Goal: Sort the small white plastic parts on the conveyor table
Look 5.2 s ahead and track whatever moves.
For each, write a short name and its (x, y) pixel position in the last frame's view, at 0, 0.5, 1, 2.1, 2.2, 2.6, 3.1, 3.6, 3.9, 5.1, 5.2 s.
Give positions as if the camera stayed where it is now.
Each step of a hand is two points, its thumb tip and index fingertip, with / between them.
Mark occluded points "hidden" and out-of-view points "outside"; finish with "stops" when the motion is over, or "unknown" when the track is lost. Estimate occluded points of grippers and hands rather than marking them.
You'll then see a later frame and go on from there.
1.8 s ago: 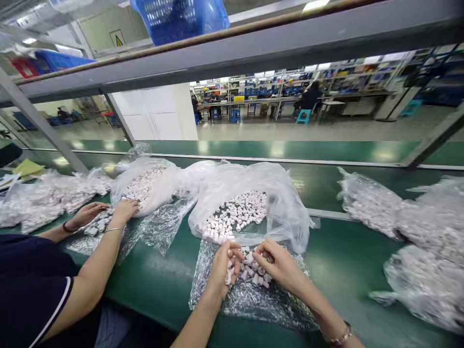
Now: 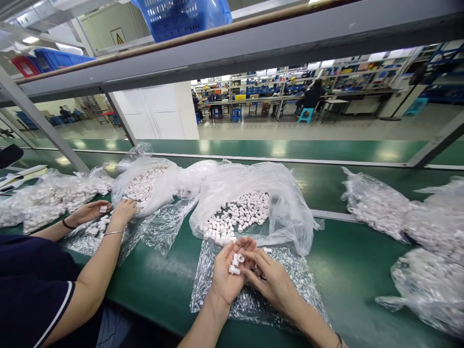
handful of small white plastic parts: (236, 264) (226, 263) (230, 265) (222, 252) (223, 254) (235, 258) hidden hidden hidden hidden hidden
left hand: (235, 242)/(244, 239) (225, 240)/(233, 236) (227, 240)/(237, 237) (215, 239)/(221, 233) (215, 239)/(222, 233) (224, 240)/(238, 240) (207, 238)/(217, 235) (229, 245)/(229, 241) (227, 247)/(227, 249) stops
right hand: (245, 268)/(241, 257) (254, 255)/(256, 259) (246, 267)/(248, 266) (247, 265)/(248, 265) (248, 263)/(249, 265) (240, 272)/(241, 262) (246, 266)/(243, 262) (253, 247)/(250, 248) (251, 227)/(247, 222) (238, 227)/(242, 227) (239, 222)/(243, 225)

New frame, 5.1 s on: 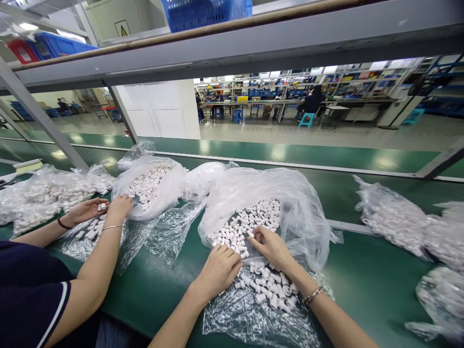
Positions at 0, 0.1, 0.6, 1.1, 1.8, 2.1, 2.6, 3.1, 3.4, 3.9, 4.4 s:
handful of small white plastic parts: (255, 235) (255, 231) (253, 243) (259, 241) (258, 238) (258, 237) (257, 235) (246, 241) (247, 240) (247, 237) (264, 240)
right hand: (250, 237)/(254, 236) (252, 232)/(256, 235) (246, 241)/(249, 245) (248, 238)/(251, 249) (249, 261)/(252, 265) (247, 252)/(245, 251) (257, 226)/(253, 234) (244, 241)/(249, 245) (250, 233)/(245, 233) (244, 238)/(245, 241) (259, 222)/(253, 234)

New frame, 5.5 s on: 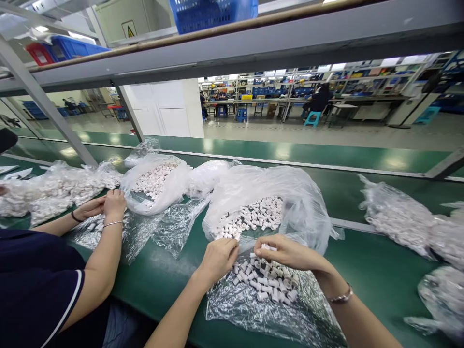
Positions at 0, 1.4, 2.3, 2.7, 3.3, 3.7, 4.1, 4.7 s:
handful of small white plastic parts: hidden (276, 216) (278, 223) (272, 223) (267, 225) (264, 226) (269, 229) hidden
left hand: (237, 247)/(238, 251) (246, 261)/(247, 264) (246, 261)/(247, 264) (246, 261)/(247, 263) (246, 261)/(246, 264) (245, 261)/(246, 263) (241, 254)/(243, 257) (240, 251)/(242, 256)
right hand: (256, 251)/(261, 261) (279, 208)/(273, 212) (272, 221)/(278, 226) (266, 224)/(271, 222) (263, 224)/(267, 227) (261, 225)/(265, 226) (266, 221)/(265, 234) (255, 270)/(250, 255)

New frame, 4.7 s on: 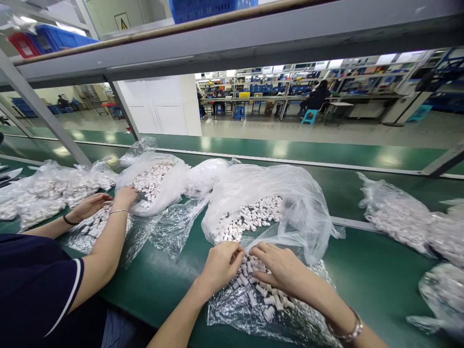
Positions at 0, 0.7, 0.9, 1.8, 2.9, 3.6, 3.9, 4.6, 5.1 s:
handful of small white plastic parts: hidden (248, 220) (252, 223) (252, 223) (243, 228) (258, 223) (247, 226) (248, 230) hidden
left hand: (241, 252)/(243, 257) (246, 260)/(243, 262) (246, 259)/(243, 261) (245, 258)/(244, 262) (245, 261)/(243, 263) (245, 261)/(243, 264) (245, 262)/(244, 263) (246, 260)/(242, 261) (237, 250)/(238, 253)
right hand: (257, 272)/(251, 256) (247, 215)/(250, 223) (249, 212)/(245, 217) (250, 212)/(247, 223) (237, 229)/(239, 234) (253, 210)/(251, 219) (243, 224)/(245, 226) (249, 225)/(256, 236) (246, 271)/(246, 269)

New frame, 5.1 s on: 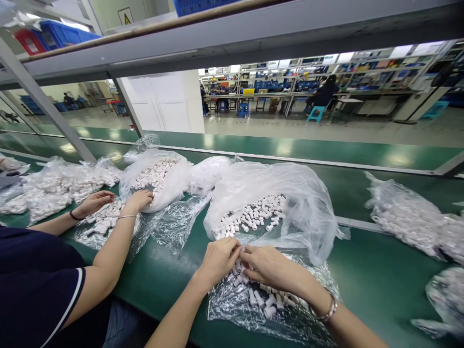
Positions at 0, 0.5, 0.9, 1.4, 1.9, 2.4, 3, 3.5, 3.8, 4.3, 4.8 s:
handful of small white plastic parts: hidden hidden hidden (259, 215) (248, 227) (268, 218) (259, 224) (259, 220) (258, 225) (255, 260) hidden
left hand: (238, 248)/(239, 251) (242, 253)/(242, 255) (244, 253)/(243, 258) (244, 254)/(243, 258) (244, 255)/(244, 259) (245, 255)/(244, 259) (245, 255)/(243, 259) (245, 254)/(244, 259) (245, 255)/(244, 259) (240, 250)/(241, 253) (243, 254)/(243, 258)
right hand: (248, 269)/(247, 267) (252, 239)/(253, 241) (251, 228)/(256, 226) (260, 210)/(257, 218) (247, 231)/(246, 227) (267, 204)/(263, 218) (250, 221)/(256, 226) (256, 217)/(258, 221) (255, 224)/(256, 223) (253, 266)/(256, 266) (267, 231)/(268, 237)

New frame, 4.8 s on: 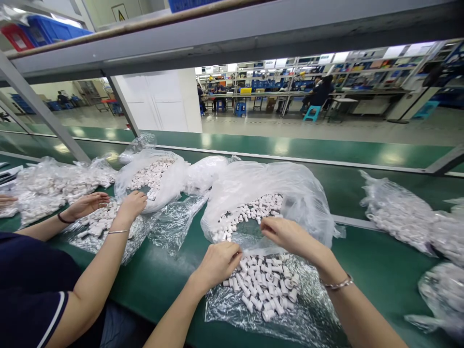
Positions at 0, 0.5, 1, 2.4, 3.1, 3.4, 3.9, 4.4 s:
handful of small white plastic parts: hidden (269, 212) (268, 218) (279, 209) (260, 219) (275, 211) (266, 215) (282, 210)
right hand: (264, 231)/(265, 236) (267, 208)/(266, 218) (263, 216)/(269, 219) (276, 201)/(278, 214) (256, 220)/(260, 221) (279, 198)/(271, 210) (262, 218)/(263, 215) (283, 197)/(277, 208)

